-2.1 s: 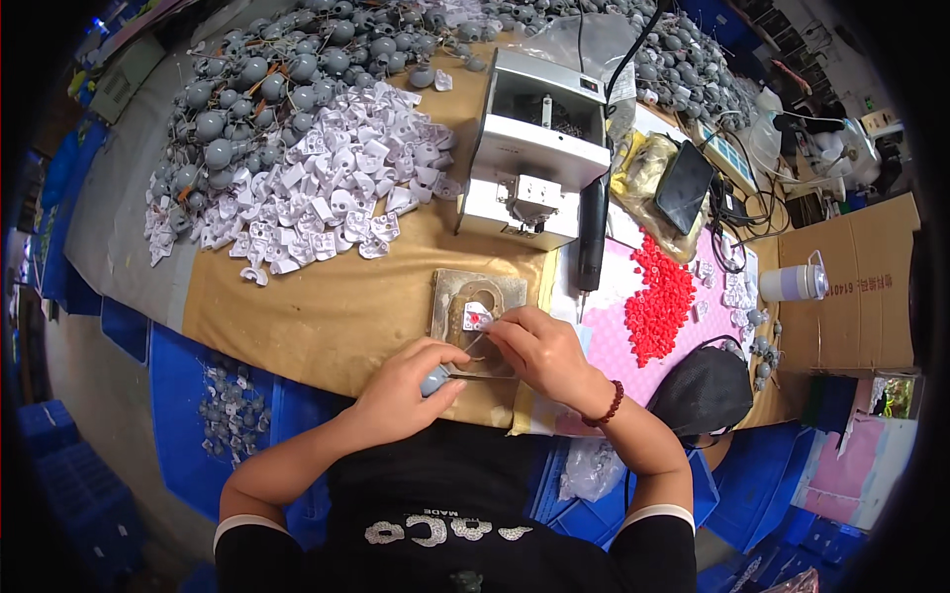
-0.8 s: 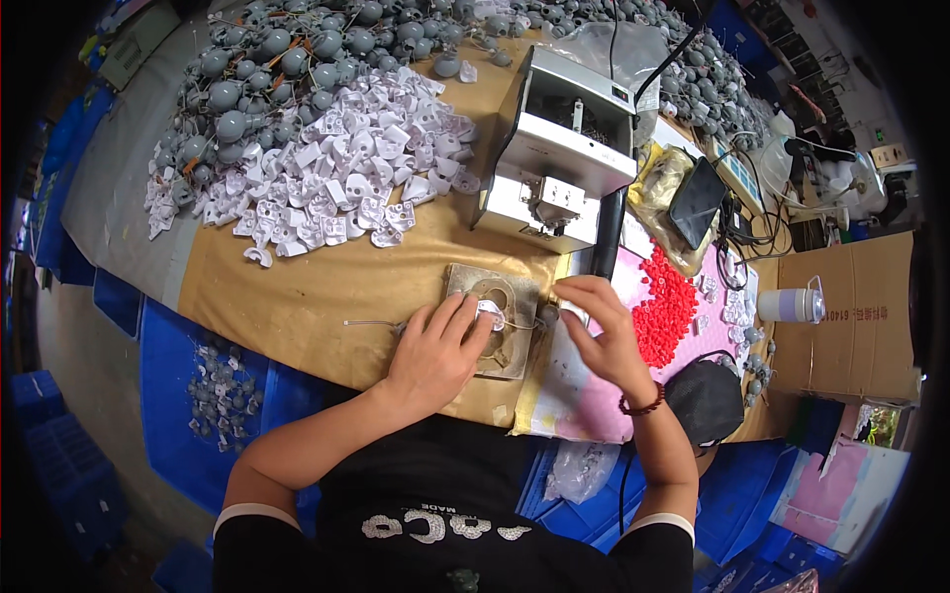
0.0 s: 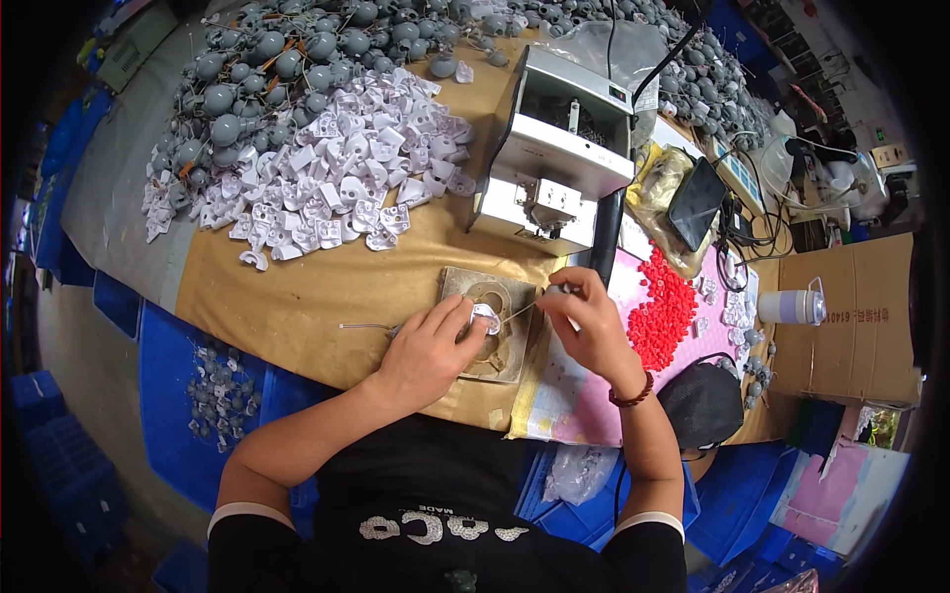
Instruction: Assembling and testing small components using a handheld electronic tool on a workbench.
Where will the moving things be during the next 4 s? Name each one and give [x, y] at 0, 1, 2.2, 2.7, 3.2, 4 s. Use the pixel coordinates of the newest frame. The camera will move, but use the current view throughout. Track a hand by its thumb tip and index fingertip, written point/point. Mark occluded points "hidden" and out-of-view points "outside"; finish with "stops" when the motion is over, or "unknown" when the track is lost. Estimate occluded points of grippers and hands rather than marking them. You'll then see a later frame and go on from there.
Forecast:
black electric screwdriver: [606, 239] [606, 239] [606, 229] [750, 236] [645, 140] [642, 301]
gray ball parts on a string: [552, 296] [496, 310] [493, 321] stops
left hand: [461, 349]/[479, 322] [464, 345]/[474, 329] [478, 328]/[490, 302] stops
right hand: [550, 310]/[544, 303] [497, 325]/[492, 303] [597, 226]/[629, 201] [675, 231]/[730, 172] [575, 150]/[605, 110] [502, 311]/[539, 248]

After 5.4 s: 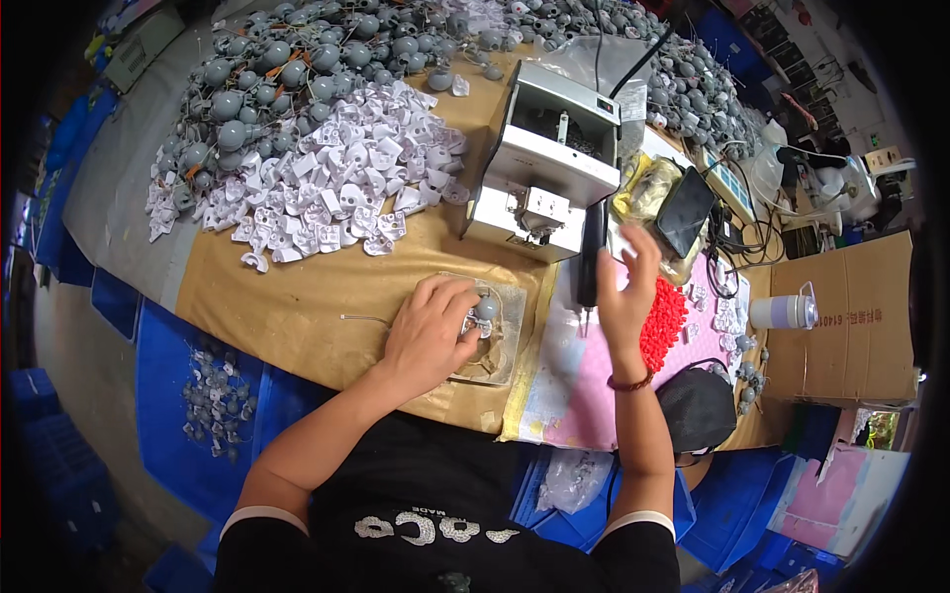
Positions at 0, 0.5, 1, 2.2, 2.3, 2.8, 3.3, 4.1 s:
gray ball parts on a string: [484, 311] [492, 315] [235, 369] hidden hidden hidden hidden hidden
gray ball parts on a string: hidden hidden hidden hidden hidden [353, 74] [353, 22] [446, 252]
small white plastic housing: hidden hidden hidden [484, 340] [482, 336] [473, 320] [474, 319] [492, 333]
tiny red plastic piece: hidden hidden hidden hidden hidden [473, 323] [474, 322] [493, 335]
left hand: [473, 332]/[476, 304] [474, 332]/[479, 310] [242, 366]/[247, 341] [471, 348]/[486, 328] [480, 344]/[493, 323] [362, 103]/[362, 69] [363, 28]/[369, 4] [480, 269]/[522, 264]
right hand: [599, 258]/[616, 234] [510, 272]/[506, 270] [633, 287]/[633, 282] [543, 320]/[549, 314] [516, 330]/[524, 322] [486, 348]/[480, 329] [484, 345]/[479, 327] [536, 307]/[569, 245]

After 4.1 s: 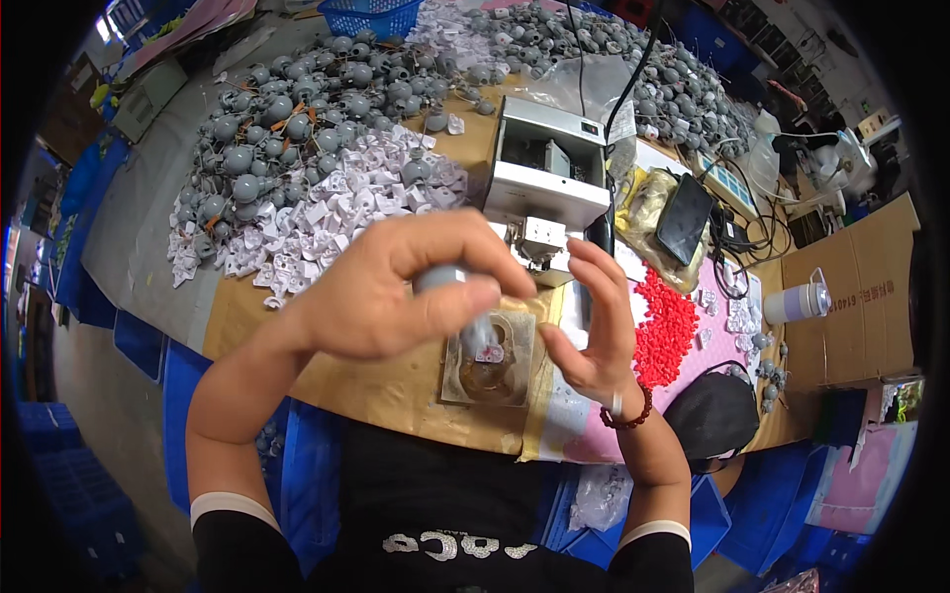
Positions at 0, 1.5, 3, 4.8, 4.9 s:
gray ball parts on a string: [442, 286] [499, 372] [496, 355] stops
left hand: [472, 299]/[511, 290] [443, 414]/[460, 399] [467, 382]/[488, 351] [483, 357]/[493, 333] [483, 357]/[493, 333]
right hand: [536, 328]/[559, 268] [501, 377]/[499, 358] [547, 376]/[539, 354] [589, 247]/[615, 227] [588, 247]/[614, 229]

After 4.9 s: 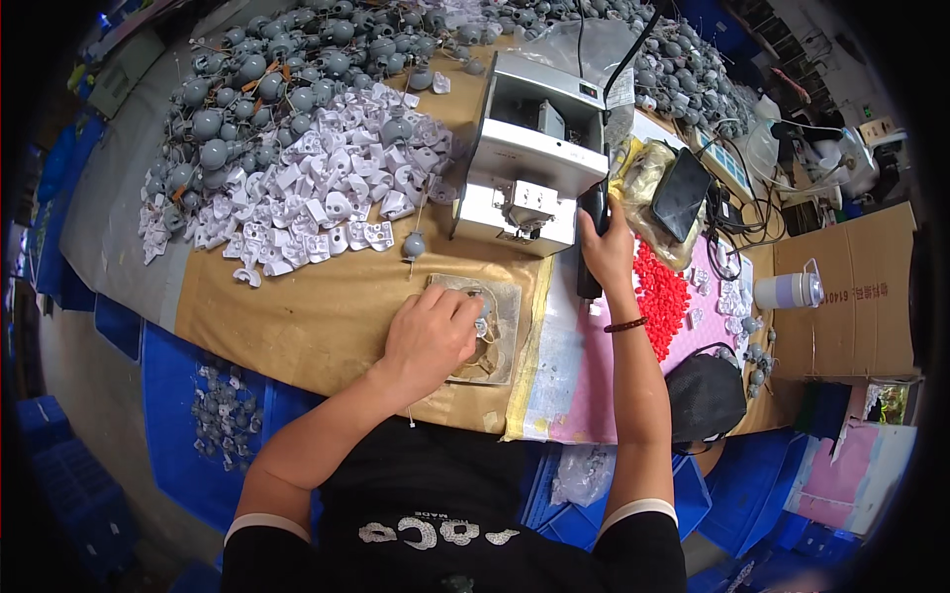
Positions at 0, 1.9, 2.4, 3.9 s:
black electric screwdriver: [591, 230] [612, 309] [598, 304] [590, 240]
gray ball parts on a string: [479, 326] [478, 325] hidden [263, 414]
left hand: [464, 331]/[475, 306] [465, 332]/[474, 310] [464, 334]/[471, 311] [279, 409]/[288, 386]
right hand: [579, 217]/[607, 199] [484, 318]/[507, 268] [482, 319]/[498, 280] [600, 272]/[600, 265]

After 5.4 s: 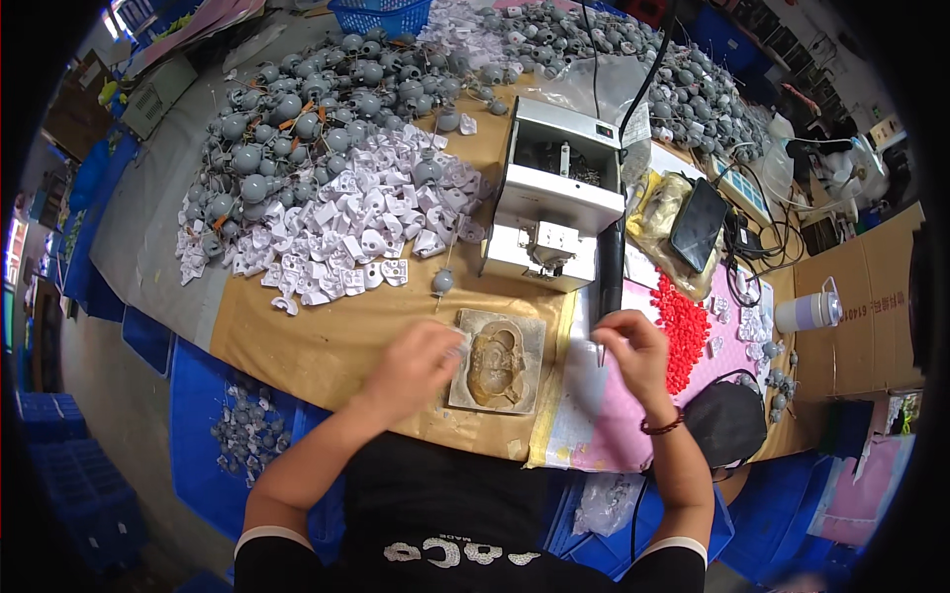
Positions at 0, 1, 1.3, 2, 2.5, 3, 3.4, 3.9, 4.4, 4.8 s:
gray ball parts on a string: [427, 172] [424, 168] [457, 249] [453, 422] [461, 405] [465, 402] [445, 385] [526, 366] [538, 335] [508, 350]
small white plastic housing: [454, 353] [495, 355] [498, 358] [495, 355] stops
left hand: [447, 356]/[450, 346] [431, 188]/[424, 156] [470, 263]/[462, 219] [462, 460]/[469, 421] [456, 490]/[465, 422] [455, 493]/[467, 427] [435, 469]/[444, 405] [490, 402]/[497, 358] [490, 393]/[495, 360] [487, 389]/[491, 366]
right hand: [595, 335]/[602, 327] [499, 372]/[500, 350] [504, 332]/[526, 272] [512, 375]/[504, 364] [514, 382]/[494, 357] [514, 379]/[497, 355] [514, 392]/[498, 359] [577, 366]/[570, 336] [535, 349]/[540, 330] [510, 368]/[504, 337]

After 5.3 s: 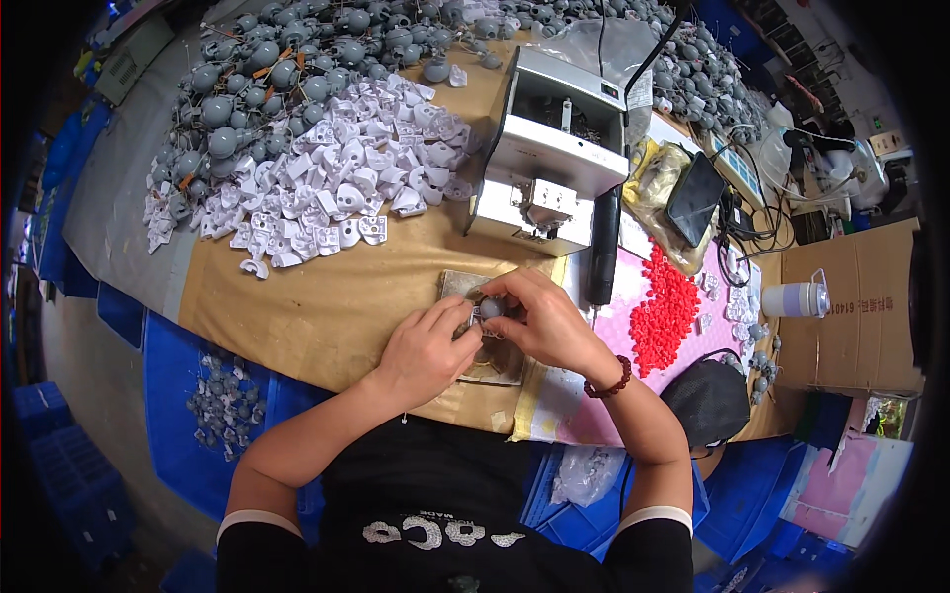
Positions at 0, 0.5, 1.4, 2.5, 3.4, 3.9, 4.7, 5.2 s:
black electric screwdriver: [604, 246] [604, 246] [626, 228] [646, 239] [630, 297] [607, 349] [610, 240] [610, 240]
left hand: [470, 350]/[473, 334] [469, 348]/[469, 338] [482, 331]/[491, 305] stops
right hand: [492, 325]/[487, 293] [496, 332]/[489, 293] [618, 235]/[659, 211] [528, 271]/[594, 183] [496, 314]/[543, 238] [492, 333]/[534, 270] [595, 268]/[615, 245] [518, 273]/[516, 272]

